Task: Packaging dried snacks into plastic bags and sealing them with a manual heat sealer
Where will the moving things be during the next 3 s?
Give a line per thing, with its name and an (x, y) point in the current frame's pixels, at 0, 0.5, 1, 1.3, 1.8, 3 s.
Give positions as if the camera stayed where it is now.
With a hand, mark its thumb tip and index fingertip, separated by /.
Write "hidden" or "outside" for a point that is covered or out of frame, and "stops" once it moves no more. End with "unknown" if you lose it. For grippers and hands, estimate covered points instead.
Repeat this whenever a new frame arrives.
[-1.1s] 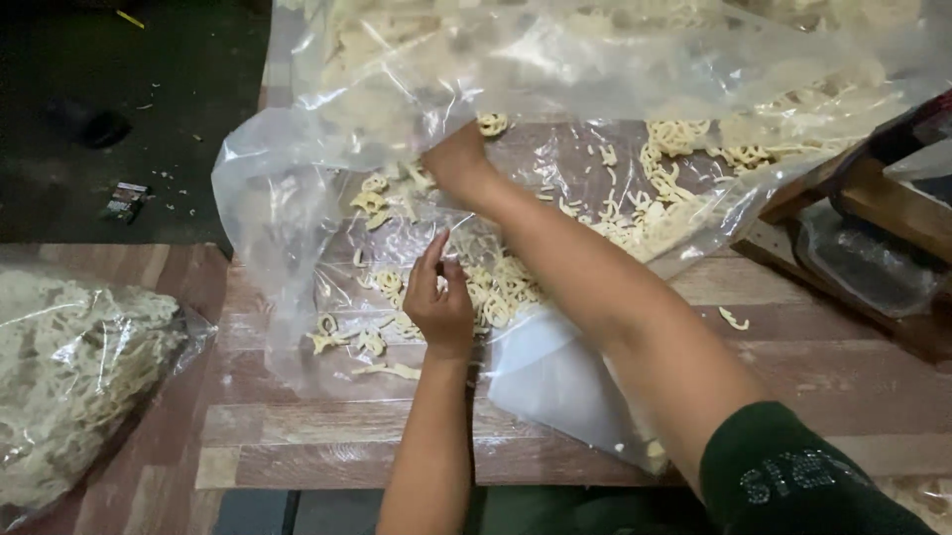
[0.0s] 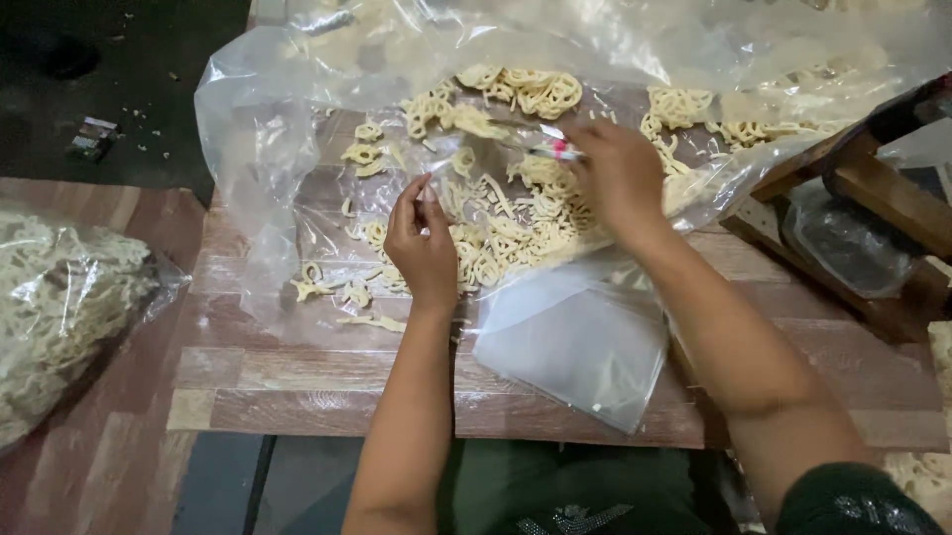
metal tongs with pink band: (538, 143) (559, 238) (614, 193) (621, 215) (598, 202) (626, 243)
small clear plastic bag: (446, 166) (463, 180) (481, 199) (477, 194) (464, 194) (519, 190)
pale yellow curly cracker: (470, 120) (479, 189) (482, 200) (478, 191) (446, 186) (496, 178)
pale yellow curly cracker: (546, 172) (546, 172) (550, 148) (539, 167) (488, 196) (522, 194)
left hand: (426, 192)/(427, 178) (480, 211)/(483, 186) (453, 204)/(454, 177) (456, 204)/(455, 172) (471, 210)/(462, 174) (569, 226)/(578, 198)
right hand: (568, 165)/(562, 134) (575, 268)/(574, 231) (638, 225)/(641, 186) (632, 252)/(636, 216) (621, 235)/(622, 185) (648, 277)/(643, 231)

